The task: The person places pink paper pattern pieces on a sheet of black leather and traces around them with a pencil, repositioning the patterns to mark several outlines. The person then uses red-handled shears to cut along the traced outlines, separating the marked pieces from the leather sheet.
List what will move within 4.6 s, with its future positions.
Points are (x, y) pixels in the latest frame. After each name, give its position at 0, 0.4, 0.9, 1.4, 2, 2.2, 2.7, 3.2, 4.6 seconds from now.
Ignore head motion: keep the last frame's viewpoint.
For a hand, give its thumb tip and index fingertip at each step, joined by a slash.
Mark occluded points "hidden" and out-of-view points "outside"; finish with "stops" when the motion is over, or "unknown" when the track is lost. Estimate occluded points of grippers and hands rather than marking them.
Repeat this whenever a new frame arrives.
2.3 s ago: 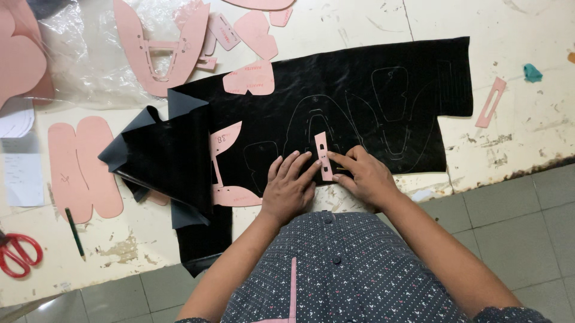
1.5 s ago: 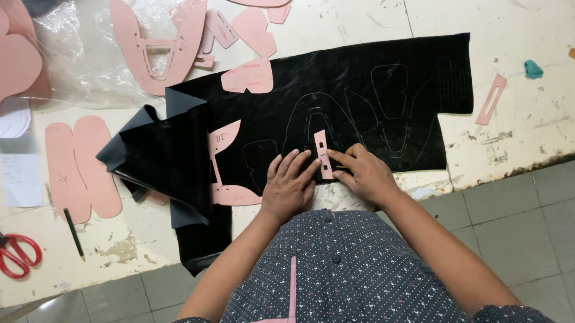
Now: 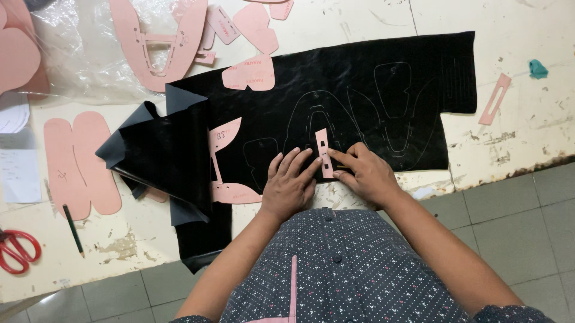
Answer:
left hand: (315, 181)/(320, 159) (315, 183)/(320, 159) (314, 182)/(319, 158) (314, 181)/(319, 158) (320, 181)/(322, 158) (321, 181)/(323, 158) (320, 181)/(324, 158) (321, 180)/(323, 158) (310, 188)/(302, 172)
right hand: (335, 176)/(330, 152) (336, 174)/(330, 153) (335, 177)/(330, 152) (333, 176)/(330, 152) (354, 167)/(352, 150) (428, 148)/(430, 137) (479, 139)/(486, 137) stops

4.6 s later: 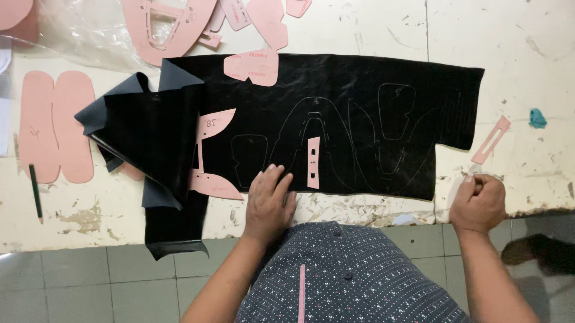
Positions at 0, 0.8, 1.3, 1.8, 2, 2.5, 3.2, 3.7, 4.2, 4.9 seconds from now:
small pink pattern strip with two square holes: (314, 162) (314, 162) (313, 163) (330, 173) (314, 148) (266, 114) (264, 123) stops
black leather sheet: (285, 128) (285, 128) (285, 128) (300, 133) (303, 133) (297, 130) stops
left hand: (292, 194)/(287, 177) (283, 211)/(280, 202) (288, 185)/(281, 162) (292, 175)/(289, 158) (268, 155)/(261, 131) (253, 144)/(251, 130) (290, 166)/(275, 136) (291, 164)/(273, 130) (285, 165)/(274, 138) (282, 163)/(274, 140)
right hand: (469, 175)/(474, 179) (419, 161)/(423, 155) (317, 169)/(307, 146) (335, 168)/(334, 154) (332, 148)/(333, 144) (286, 117)/(286, 110) (286, 131)/(280, 118) (291, 126)/(284, 116) (287, 127)/(288, 121) (286, 127)/(286, 117)

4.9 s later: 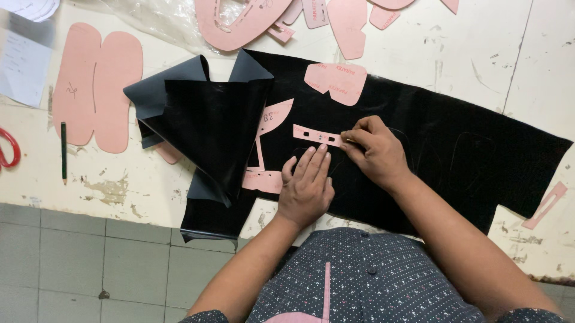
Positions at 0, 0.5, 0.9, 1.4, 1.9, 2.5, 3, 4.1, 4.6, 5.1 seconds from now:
thin gold tracing pen: (350, 141) (352, 144) (351, 143) (349, 142) (348, 141) (330, 133) (312, 125) (328, 131) (346, 136) (346, 137)
left hand: (329, 181)/(326, 156) (329, 181)/(326, 153) (329, 182)/(328, 147) (329, 182)/(328, 147) (329, 182)/(327, 152) (331, 182)/(329, 146) stops
right hand: (343, 147)/(345, 136) (343, 149)/(344, 137) (350, 143)/(349, 134) (347, 146)/(349, 136) (341, 146)/(344, 137) (352, 133)/(346, 129) (317, 122)/(315, 118) (324, 139)/(317, 132) (345, 142)/(339, 136) (344, 143)/(338, 137)

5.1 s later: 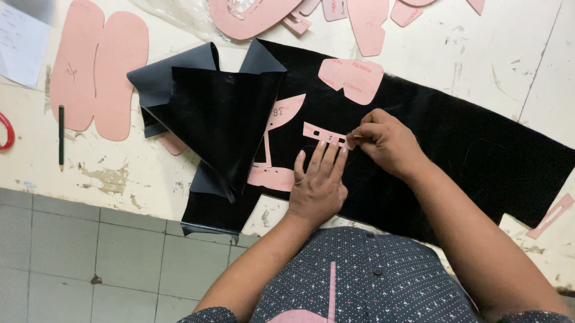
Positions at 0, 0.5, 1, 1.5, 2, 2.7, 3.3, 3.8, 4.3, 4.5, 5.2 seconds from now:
small pink pattern strip with two square holes: (329, 136) (329, 136) (329, 138) (329, 137) (329, 137) (330, 137) (310, 134) (310, 133) (312, 133) (327, 137) (352, 144)
thin gold tracing pen: (358, 137) (358, 139) (358, 139) (361, 140) (362, 140) (331, 135) (302, 130) hidden hidden hidden (359, 152)
left hand: (340, 182)/(343, 147) (339, 183)/(342, 148) (340, 183)/(341, 153) (340, 181)/(339, 154) (340, 181)/(339, 146) (343, 180)/(338, 149) (342, 180)/(338, 151) (340, 181)/(338, 153) (339, 180)/(340, 151) (336, 179)/(338, 149) (351, 136)/(335, 148)
right hand: (356, 144)/(350, 137) (358, 146)/(349, 141) (357, 145)/(352, 140) (360, 146)/(352, 140) (356, 151)/(352, 140) (348, 122)/(349, 120) (304, 131)/(305, 130) (305, 128)/(306, 122) (317, 134)/(316, 128) (351, 146)/(351, 140) (365, 161)/(362, 154)

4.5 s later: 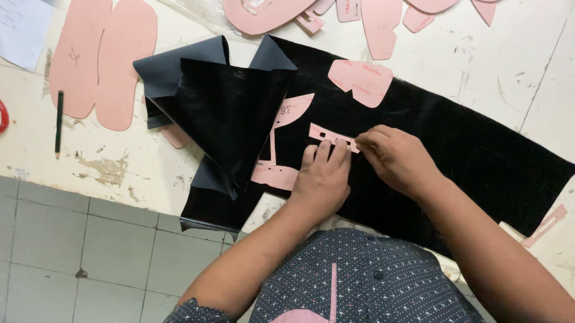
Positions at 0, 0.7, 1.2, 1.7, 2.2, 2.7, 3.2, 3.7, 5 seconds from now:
small pink pattern strip with two square holes: (335, 138) (359, 146) (356, 145) (353, 143) (337, 138) stops
thin gold tracing pen: hidden (367, 154) (373, 153) (380, 151) (366, 146) (362, 146) (349, 142) hidden hidden
left hand: (342, 180)/(345, 150) (360, 137)/(341, 149) (360, 113)/(346, 139) (342, 154)/(343, 148) (334, 181)/(343, 148) stops
right hand: (359, 148)/(359, 142) (373, 164)/(370, 156) (338, 156)/(335, 145) (374, 150)/(374, 147) (366, 150)/(365, 144) (362, 150)/(361, 145) (351, 148)/(351, 140) (348, 148)/(348, 142) (387, 126)/(378, 125)

